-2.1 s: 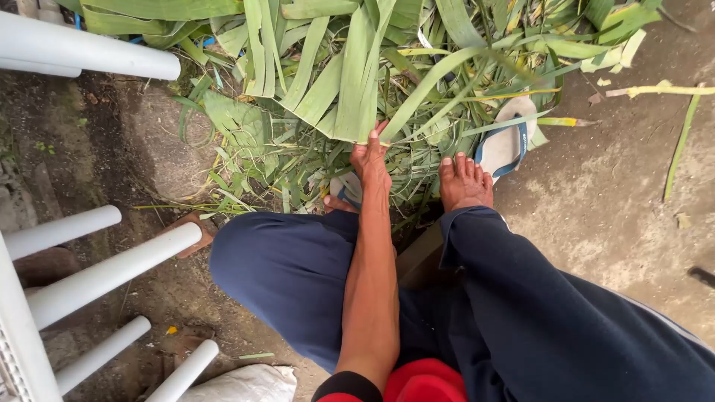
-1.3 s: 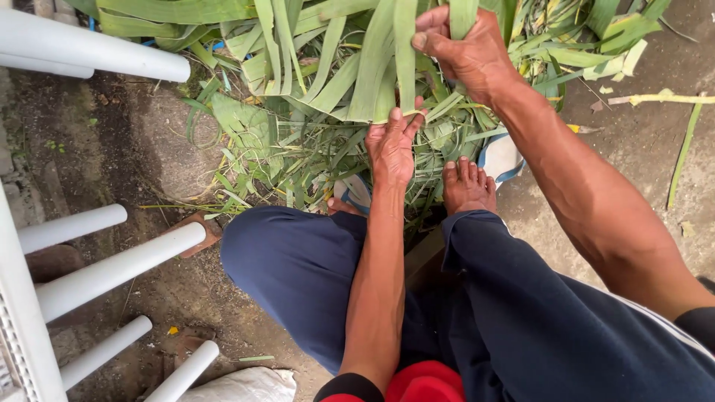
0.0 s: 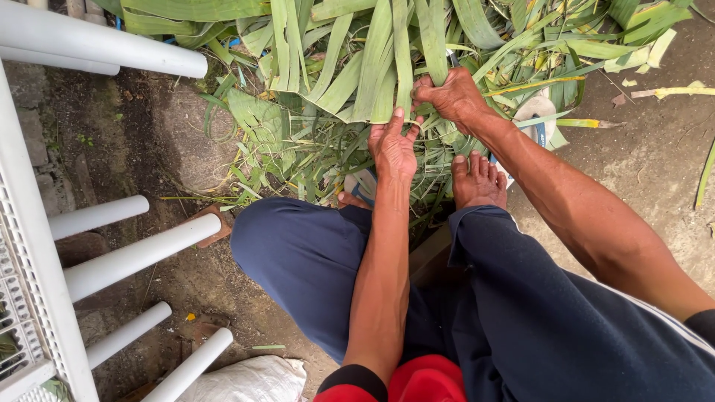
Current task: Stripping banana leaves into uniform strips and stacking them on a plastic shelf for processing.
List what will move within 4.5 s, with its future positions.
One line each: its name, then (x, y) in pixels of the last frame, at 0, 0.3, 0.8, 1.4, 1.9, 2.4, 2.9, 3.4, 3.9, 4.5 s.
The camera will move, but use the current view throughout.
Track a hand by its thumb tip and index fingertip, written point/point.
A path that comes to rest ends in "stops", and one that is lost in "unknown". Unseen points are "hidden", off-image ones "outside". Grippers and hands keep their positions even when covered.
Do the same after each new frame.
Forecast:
split banana leaf with thin rib: (349, 67) (349, 67) (345, 72) (345, 76) (345, 67) (334, 64) (343, 61) (341, 67) (348, 61) (346, 60)
bunch of banana leaf strips: (432, 39) (429, 42) (465, 14) (470, 28) (462, 31) outside (464, 34) (459, 50) (441, 44) (459, 44)
left hand: (401, 110)/(392, 108) (402, 111)/(394, 100) (402, 116)/(395, 116) (405, 115)/(397, 127) (379, 103)/(403, 99) (367, 111)/(370, 106) (383, 100)/(388, 102) (375, 104)/(381, 102) (410, 106)/(408, 106) (396, 97)/(410, 92)
right hand: (416, 96)/(444, 101) (418, 99)/(441, 97) (497, 39)/(484, 31) (427, 67)/(438, 64) (418, 74)/(445, 79) outside (435, 43)/(434, 52) (413, 70)/(435, 96) (409, 65)/(399, 89) (447, 46)/(436, 65)

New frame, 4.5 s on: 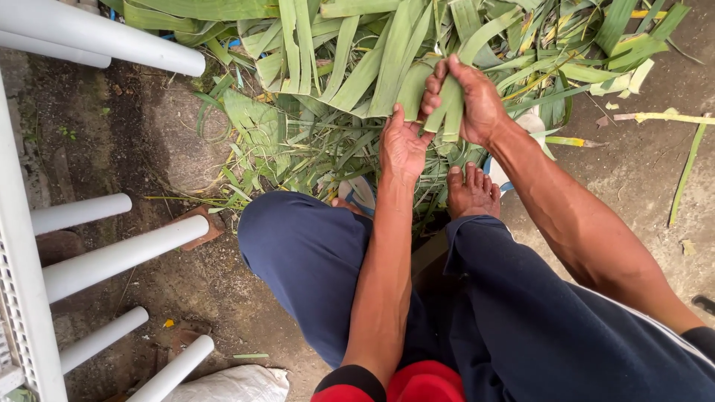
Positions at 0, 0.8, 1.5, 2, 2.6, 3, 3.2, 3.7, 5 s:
bunch of banana leaf strips: (464, 56) (462, 40) (478, 18) (488, 16) (454, 47) (454, 43) (454, 43) (451, 43) hidden
left hand: (398, 103)/(410, 100) (391, 101)/(400, 94) (404, 108)/(407, 112) (393, 116)/(395, 113) (395, 119)/(397, 118) (402, 114)/(403, 114) (405, 113)/(405, 116) (410, 114)/(405, 122) (398, 121)/(398, 122)
right hand: (452, 57)/(441, 75) (428, 79)/(432, 96) (437, 55)/(437, 50) (453, 64)/(486, 48) (420, 110)/(422, 109) (423, 107)/(427, 109) stops

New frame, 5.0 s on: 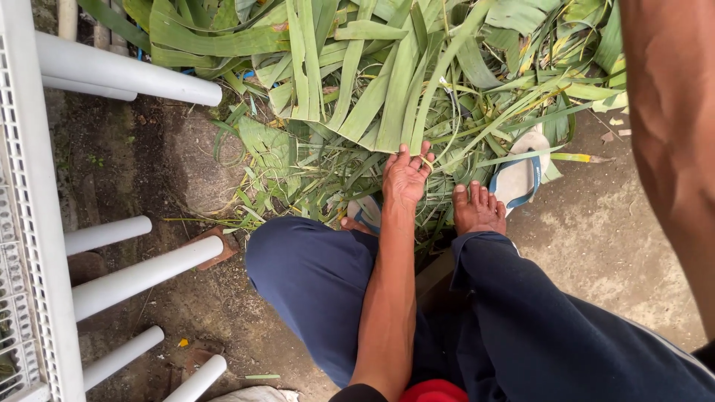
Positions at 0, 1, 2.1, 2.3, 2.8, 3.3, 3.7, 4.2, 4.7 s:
split banana leaf with thin rib: (357, 92) (349, 95) (363, 87) (360, 87) (350, 94) (342, 95) (348, 86) (356, 85) (358, 85)
bunch of banana leaf strips: hidden (499, 42) (462, 68) (487, 70) (496, 64) (446, 91) (448, 82) (456, 72) (461, 61)
left hand: (406, 145)/(406, 146) (396, 134)/(403, 129) (396, 124)/(416, 125) (396, 122)/(406, 116) (382, 140)/(385, 135) (385, 132)/(394, 134) (385, 125)/(391, 121) (389, 124)/(396, 118) (386, 133)/(390, 127)

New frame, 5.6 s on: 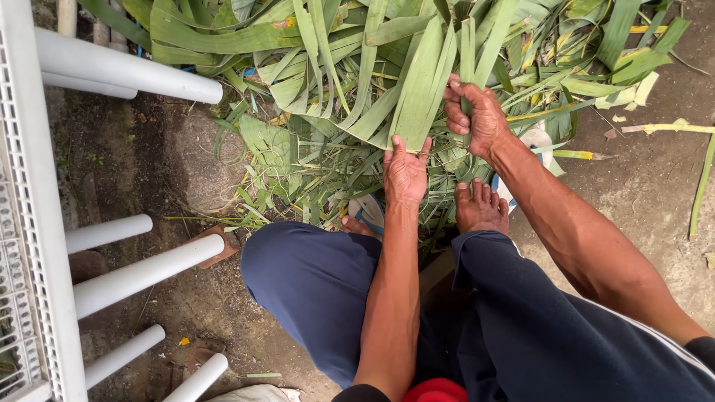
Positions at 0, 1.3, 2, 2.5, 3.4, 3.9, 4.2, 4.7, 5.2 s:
left hand: (394, 138)/(395, 129) (402, 137)/(400, 127) (399, 133)/(397, 124) (400, 134)/(398, 125) (401, 135)/(399, 125) (403, 134)/(407, 138) (401, 131)/(405, 139) (397, 129)/(399, 132) (400, 128)/(407, 138)
right hand: (450, 86)/(451, 84) (428, 104)/(441, 103) (451, 82)/(458, 88) (457, 80)/(461, 89) (453, 84)/(458, 93) (441, 91)/(454, 85) (435, 91)/(452, 96) (439, 82)/(453, 84) (435, 90)/(461, 90)

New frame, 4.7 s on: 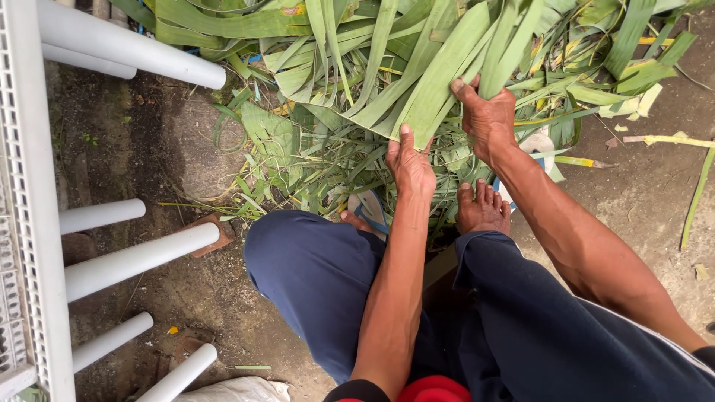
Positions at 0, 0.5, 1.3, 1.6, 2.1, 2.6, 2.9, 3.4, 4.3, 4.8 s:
bunch of banana leaf strips: (505, 51) (502, 60) (509, 62) (523, 75) (504, 87) (494, 78) (496, 78) (563, 35) (469, 74) (474, 71)
left hand: (406, 127)/(407, 130) (408, 127)/(414, 137) (394, 129)/(396, 123) (397, 129)/(396, 122) (396, 127)/(398, 120) (401, 129)/(402, 124) (405, 128)/(407, 121) (378, 120)/(381, 109) (407, 121)/(414, 115) (415, 117)/(411, 115)
right hand: (453, 82)/(467, 85) (448, 90)/(473, 91) (484, 75)/(462, 86) (505, 86)/(474, 94) (481, 105)/(455, 116) (447, 106)/(451, 112) (445, 105)/(451, 111) (541, 34)/(536, 42) (426, 114)/(433, 122) (432, 112)/(443, 116)

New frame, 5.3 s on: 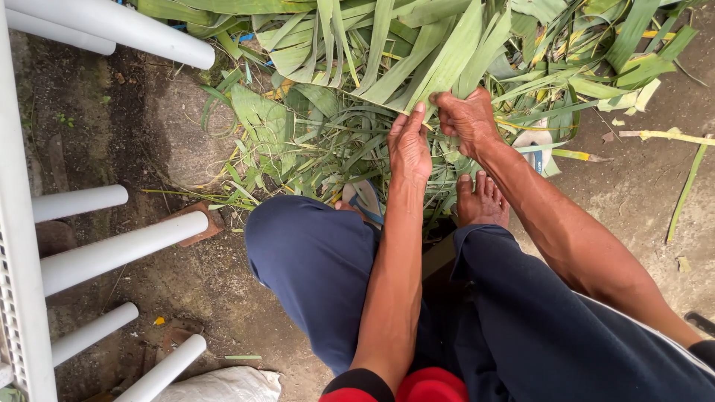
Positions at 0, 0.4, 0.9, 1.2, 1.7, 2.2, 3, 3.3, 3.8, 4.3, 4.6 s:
bunch of banana leaf strips: (480, 58) (480, 59) (477, 62) (480, 61) (478, 63) (480, 64) (479, 64) (480, 63) (504, 40) (497, 65) (493, 81)
right hand: (436, 105)/(439, 105) (432, 101)/(438, 109) (429, 104)/(434, 110) (430, 102)/(438, 114) (429, 104)/(435, 111) (433, 107)/(437, 110) (436, 105)/(444, 113) (434, 105)/(444, 114) (459, 71)/(479, 86) outside (437, 98)/(439, 103)

